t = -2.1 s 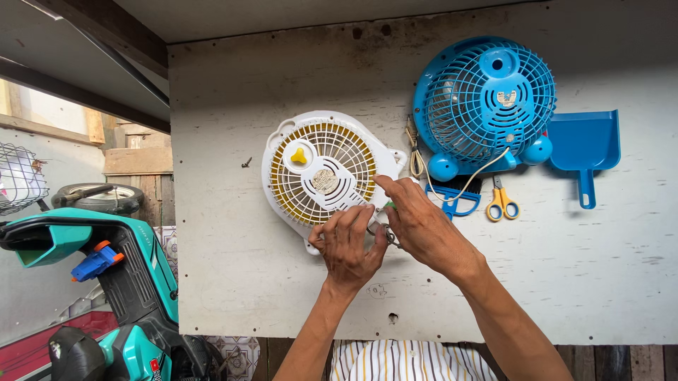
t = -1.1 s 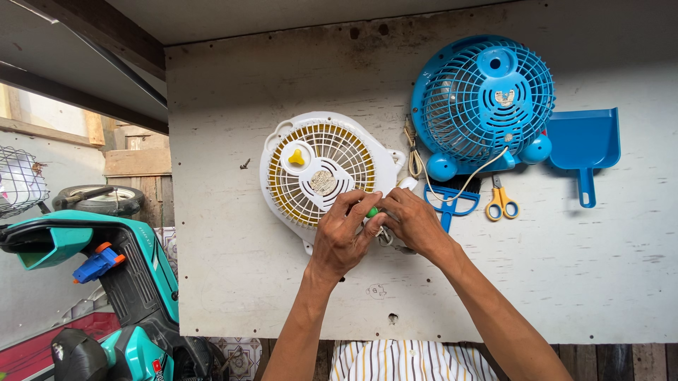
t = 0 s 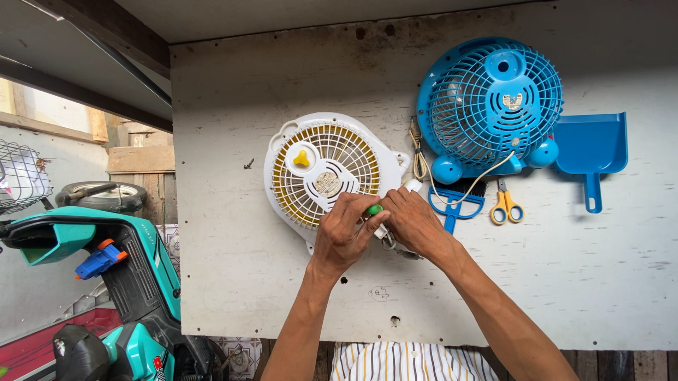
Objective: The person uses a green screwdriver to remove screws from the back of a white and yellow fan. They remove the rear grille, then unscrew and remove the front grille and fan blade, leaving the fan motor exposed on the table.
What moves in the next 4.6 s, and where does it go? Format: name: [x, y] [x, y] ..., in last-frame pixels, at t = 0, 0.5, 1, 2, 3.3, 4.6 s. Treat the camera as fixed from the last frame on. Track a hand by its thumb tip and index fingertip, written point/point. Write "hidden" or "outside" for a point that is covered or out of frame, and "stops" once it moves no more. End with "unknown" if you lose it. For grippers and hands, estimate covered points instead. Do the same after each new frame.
green screwdriver: [374, 211] [380, 204] [374, 192] [355, 168] [216, 158] [417, 196]
left hand: [387, 216]/[378, 198] [386, 212]/[381, 190] [384, 205]/[374, 179] [345, 215]/[341, 199] [219, 177]/[217, 174] [324, 204]/[282, 175]
right hand: [385, 218]/[384, 209] [382, 217]/[387, 207] [380, 218]/[382, 213] [340, 210]/[341, 204] [192, 171]/[197, 166] [375, 202]/[379, 199]

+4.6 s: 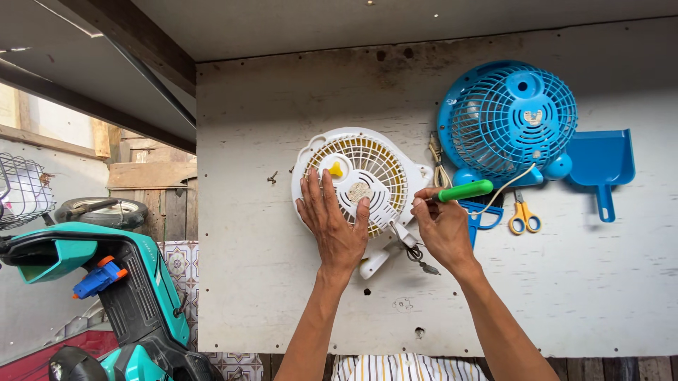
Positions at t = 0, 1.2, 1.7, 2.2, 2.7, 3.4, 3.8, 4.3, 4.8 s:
green screwdriver: [456, 194] [462, 185] [479, 169] [462, 189] [465, 188] [469, 191] [461, 200] [459, 204] [464, 197]
left hand: [367, 201]/[326, 172] [357, 163]/[319, 144] [352, 161]/[314, 145] [441, 188]/[449, 168] [461, 198]/[470, 179] [437, 194]/[443, 175] [424, 212]/[443, 181] [422, 216]/[441, 185] [420, 217]/[442, 188]
right hand: [415, 199]/[417, 197] [438, 188]/[433, 187] [449, 175]/[457, 160] [442, 192]/[446, 188] [451, 203]/[452, 179] [457, 202]/[467, 184] [451, 202]/[464, 200] [449, 206]/[458, 201] [456, 204]/[458, 189]

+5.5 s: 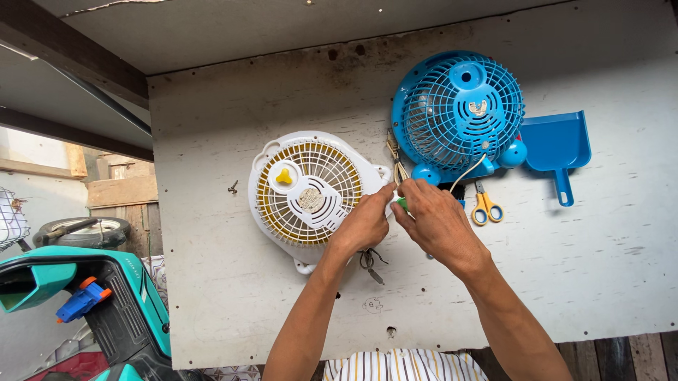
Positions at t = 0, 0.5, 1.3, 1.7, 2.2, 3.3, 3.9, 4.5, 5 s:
right hand: [393, 208]/[404, 199] [393, 208]/[400, 198] [393, 205]/[409, 200] [393, 205]/[401, 194] [396, 205]/[409, 199] [407, 214]/[397, 197] [413, 216]/[396, 193] [415, 218]/[401, 195] [399, 211]/[399, 195]

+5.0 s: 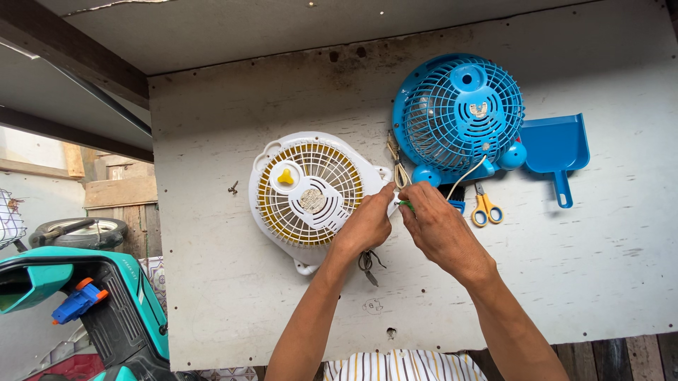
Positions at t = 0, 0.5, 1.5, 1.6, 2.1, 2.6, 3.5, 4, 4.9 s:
green screwdriver: [406, 204] [409, 202] [411, 202] [411, 202] [414, 202] [411, 210] [357, 271] [326, 303] [321, 309]
left hand: [378, 219]/[390, 183] [377, 217]/[390, 183] [376, 217]/[390, 184] [379, 213]/[394, 177] [377, 217]/[389, 184] [360, 202]/[365, 182] [292, 258]/[290, 244] [303, 285]/[303, 271] [329, 301]/[327, 282]
right hand: [402, 212]/[401, 197] [404, 208]/[401, 189] [400, 208]/[400, 184] [404, 210]/[400, 186] [421, 214]/[407, 187] [406, 217]/[408, 188] [357, 269]/[355, 249] [330, 304]/[319, 284] [323, 315]/[322, 298]

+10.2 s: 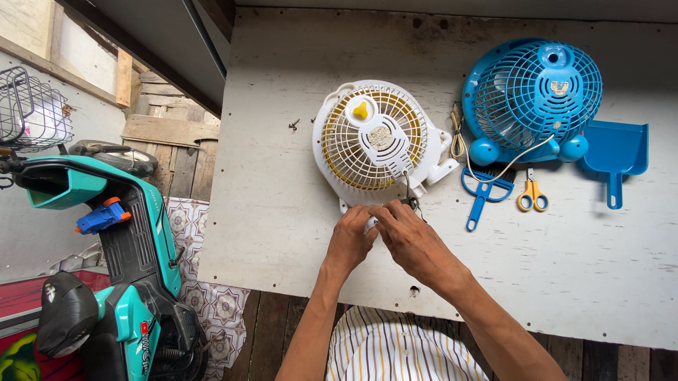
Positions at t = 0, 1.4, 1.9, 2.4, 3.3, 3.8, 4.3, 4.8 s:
green screwdriver: hidden [438, 160] [440, 111] [437, 86] [418, 89] [428, 82] stops
white and yellow fan: [375, 143] [384, 138] [382, 122] [388, 105] [385, 93] [379, 113] [379, 119] [379, 119]
left hand: [374, 230]/[376, 210] [417, 190]/[416, 180] [394, 139]/[383, 119] [411, 99]/[402, 79] [397, 76]/[390, 69] [326, 120]/[321, 115] [331, 127]/[324, 120] [331, 126]/[326, 118]
right hand: [381, 233]/[370, 208] [422, 169]/[451, 127] [432, 125]/[440, 96] [434, 99]/[439, 78] [427, 94]/[427, 85] [416, 97]/[416, 92] stops

